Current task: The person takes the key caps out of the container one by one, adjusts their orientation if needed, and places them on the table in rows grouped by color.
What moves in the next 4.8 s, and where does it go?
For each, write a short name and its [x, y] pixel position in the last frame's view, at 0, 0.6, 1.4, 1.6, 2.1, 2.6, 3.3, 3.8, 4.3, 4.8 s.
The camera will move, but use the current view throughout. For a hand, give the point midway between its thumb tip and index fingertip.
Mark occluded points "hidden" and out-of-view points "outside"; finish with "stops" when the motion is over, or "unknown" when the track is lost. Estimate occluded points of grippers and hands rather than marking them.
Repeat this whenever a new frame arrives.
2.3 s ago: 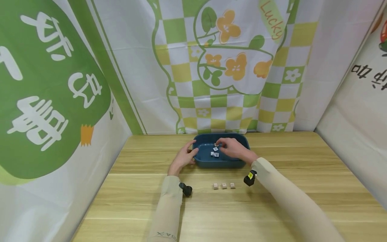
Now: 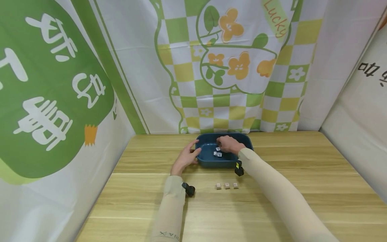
pale pink keycap: hidden hidden [221, 141] [222, 142] [225, 144] [228, 147] [233, 153] [235, 162] [238, 167] [241, 172]
right hand: [213, 145] [213, 143] [213, 141] [214, 141] [217, 143] [220, 147] [226, 154] [228, 162] [231, 168] [234, 172]

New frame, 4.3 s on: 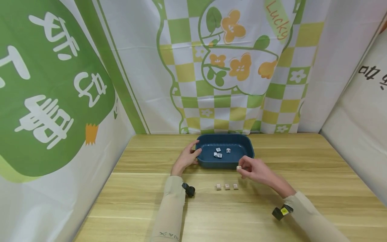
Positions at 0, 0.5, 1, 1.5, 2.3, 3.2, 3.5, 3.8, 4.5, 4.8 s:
pale pink keycap: [239, 168] [241, 173] [244, 178] [244, 182] [244, 186] stops
right hand: [231, 169] [234, 173] [236, 177] [236, 182] [237, 185] [235, 176] [232, 169] [229, 165] [225, 154] [224, 153]

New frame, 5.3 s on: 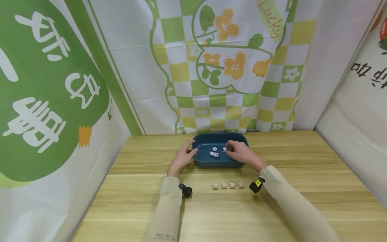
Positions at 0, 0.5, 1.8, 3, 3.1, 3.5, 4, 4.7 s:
white keycap: [224, 149] [224, 149] hidden [223, 148] [223, 148] [221, 150] [220, 154] [219, 164]
right hand: [220, 149] [219, 147] [218, 148] [217, 146] [216, 146] [214, 149] [214, 153] [213, 164]

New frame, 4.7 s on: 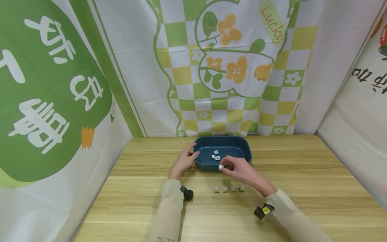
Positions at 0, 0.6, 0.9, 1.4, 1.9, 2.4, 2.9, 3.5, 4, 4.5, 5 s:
white keycap: [221, 167] [222, 175] [221, 178] [219, 184] [218, 189] [217, 194] [217, 196] stops
right hand: [215, 167] [216, 175] [215, 178] [213, 184] [212, 189] [211, 194] [211, 195] [212, 196] [212, 195] [213, 185] [210, 173]

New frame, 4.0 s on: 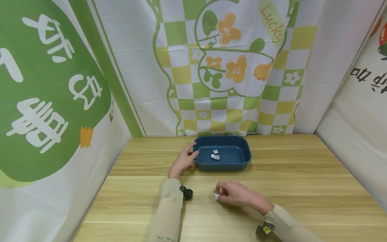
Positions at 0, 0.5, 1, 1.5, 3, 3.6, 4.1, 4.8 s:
right hand: [211, 194] [212, 185] [210, 172] [209, 159] stops

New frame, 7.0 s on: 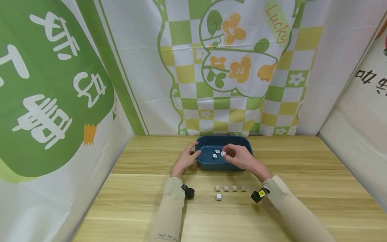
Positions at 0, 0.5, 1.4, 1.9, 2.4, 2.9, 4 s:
white keycap: [223, 154] [225, 159] [225, 171] [226, 176] [227, 182] [227, 187] [227, 196]
right hand: [216, 154] [218, 159] [220, 172] [221, 177] [222, 183] [222, 187] [221, 195]

